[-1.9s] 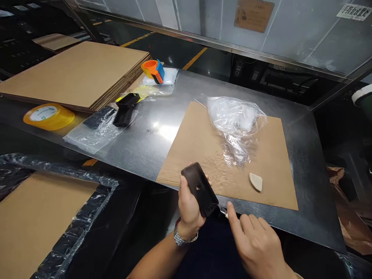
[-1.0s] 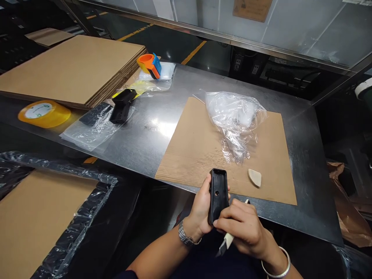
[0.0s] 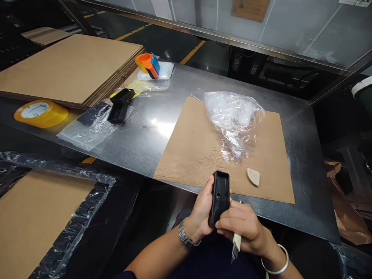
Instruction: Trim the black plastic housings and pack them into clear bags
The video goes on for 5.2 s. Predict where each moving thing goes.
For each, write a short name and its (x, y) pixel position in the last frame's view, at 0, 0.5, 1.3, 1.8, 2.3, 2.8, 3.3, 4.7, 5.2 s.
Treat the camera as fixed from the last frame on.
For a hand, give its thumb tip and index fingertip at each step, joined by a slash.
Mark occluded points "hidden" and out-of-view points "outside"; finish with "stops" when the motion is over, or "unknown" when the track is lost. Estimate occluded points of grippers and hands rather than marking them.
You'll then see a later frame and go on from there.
black plastic housing: (220, 198) (220, 198) (221, 198) (221, 198) (222, 196) (223, 196) (224, 196) (233, 196) (230, 195)
utility knife: (237, 239) (239, 237) (250, 226) (263, 212) (264, 208) (280, 185) (278, 187) (286, 196) (286, 196)
left hand: (213, 177)/(230, 193) (213, 177)/(230, 191) (215, 177)/(232, 192) (216, 175)/(233, 191) (215, 173)/(232, 185) (216, 173)/(232, 183) (219, 173)/(234, 184) (225, 173)/(242, 183) (218, 173)/(239, 187)
right hand: (220, 231)/(216, 232) (221, 233)/(216, 233) (232, 227)/(230, 229) (248, 209)/(244, 218) (248, 203)/(249, 209) (278, 186)/(278, 179) (276, 186)/(280, 179) (245, 224)/(241, 214) (234, 226)/(229, 229)

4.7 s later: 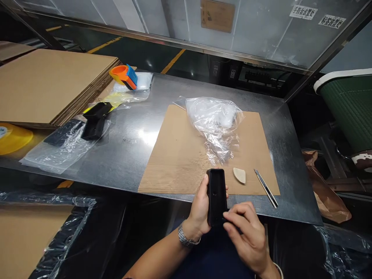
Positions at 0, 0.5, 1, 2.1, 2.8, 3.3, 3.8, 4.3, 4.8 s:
black plastic housing: (217, 197) (212, 197) (211, 198) (207, 194) (216, 172) (214, 165) stops
small clear plastic bag: hidden hidden hidden hidden hidden hidden (223, 125) (224, 122) (237, 115)
left hand: (208, 175)/(224, 183) (201, 177)/(221, 187) (202, 177)/(222, 188) (198, 173)/(215, 177) (214, 165)/(209, 154) (208, 146)/(208, 142) unknown
right hand: (229, 222)/(223, 213) (218, 226)/(212, 230) (234, 218)/(228, 221) (223, 210)/(222, 223) (219, 121)/(221, 119) (223, 120)/(225, 117) (221, 122)/(222, 120) (224, 119)/(224, 118) (237, 116)/(236, 118)

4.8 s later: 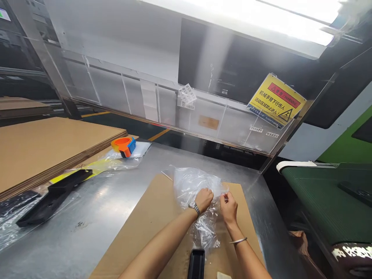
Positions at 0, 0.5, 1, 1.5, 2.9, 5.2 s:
black plastic housing: (196, 267) (196, 267) (196, 267) (196, 267) outside outside
small clear plastic bag: (221, 192) (209, 226) outside outside (160, 269) outside
left hand: (216, 198)/(215, 193) (210, 233)/(215, 215) (182, 266)/(195, 258) outside outside unknown
right hand: (221, 194)/(220, 195) (211, 236)/(203, 232) (212, 258)/(206, 261) outside outside outside

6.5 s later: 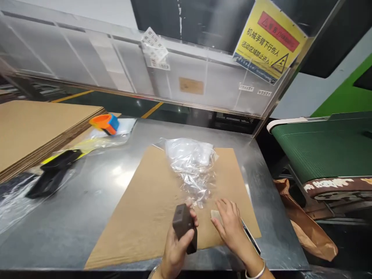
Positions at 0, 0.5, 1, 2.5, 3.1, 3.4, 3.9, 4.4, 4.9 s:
beige wedge sponge: (216, 218) (196, 268) (202, 248) (192, 252) outside (175, 248) (210, 213) (209, 217) (209, 217)
black plastic housing: (185, 227) (184, 261) outside (172, 276) (174, 251) (174, 274) (175, 259) (177, 265) (181, 273)
left hand: (191, 229)/(190, 207) outside/(195, 250) outside/(190, 278) (166, 234)/(185, 233) (167, 228)/(175, 242) (169, 236)/(175, 238) (178, 271)/(171, 241) (181, 273)/(170, 257) (180, 276)/(177, 271)
right hand: (213, 221)/(212, 207) outside/(183, 262) (200, 272)/(183, 258) (193, 262)/(178, 247) outside (182, 261)/(168, 245) (209, 219)/(212, 205) (184, 269)/(179, 255) outside/(180, 269)

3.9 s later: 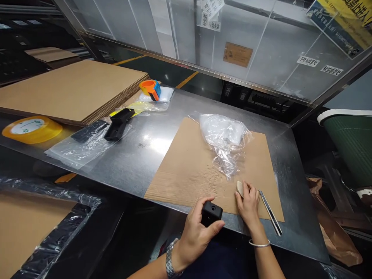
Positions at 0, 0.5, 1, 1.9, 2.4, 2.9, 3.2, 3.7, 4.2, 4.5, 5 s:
utility knife: (271, 213) (271, 213) (271, 213) (271, 213) (271, 213) (271, 213) (271, 213) (271, 213) (267, 207) (268, 202) (231, 235)
black plastic housing: (212, 213) (215, 217) (220, 224) (221, 227) (219, 224) (220, 234) (213, 251) (213, 247) (209, 229) (207, 208) (203, 205)
left hand: (220, 222)/(213, 199) (224, 224)/(216, 210) (223, 226)/(221, 221) (224, 230)/(222, 223) (225, 233)/(223, 221) (231, 244)/(228, 234) (213, 219)/(230, 263) (211, 211)/(230, 255) (209, 202)/(225, 226) (202, 189)/(218, 200) (195, 188)/(211, 194)
right hand: (238, 192)/(242, 182) (227, 223)/(219, 211) (221, 227)/(221, 221) (222, 231)/(222, 225) (226, 220)/(222, 216) (228, 241)/(223, 233) (246, 212)/(244, 215) (254, 214)/(249, 209) (261, 202)/(260, 199) (268, 201)/(269, 204) (232, 242)/(227, 222)

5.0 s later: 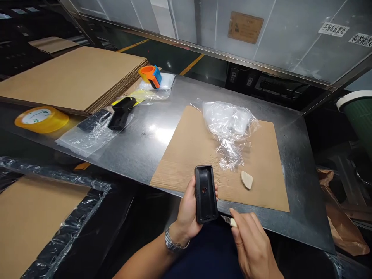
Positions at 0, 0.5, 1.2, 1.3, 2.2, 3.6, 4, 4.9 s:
utility knife: (234, 222) (235, 231) (234, 232) (234, 232) (235, 234) (234, 229) (234, 230) (229, 228)
black plastic housing: (206, 194) (199, 194) (198, 196) (198, 196) (199, 197) (206, 199) (206, 199) (203, 195)
left hand: (198, 177)/(214, 182) (187, 178)/(208, 181) (186, 180)/(208, 184) (186, 180)/(208, 185) (188, 180)/(209, 186) (199, 179)/(215, 189) (199, 180)/(214, 188) (196, 177)/(213, 186)
right hand: (235, 230)/(230, 211) (225, 234)/(224, 213) (225, 233)/(224, 215) (226, 233)/(225, 215) (227, 234)/(225, 216) (228, 221)/(235, 236) (226, 222)/(233, 237) (230, 227)/(230, 238)

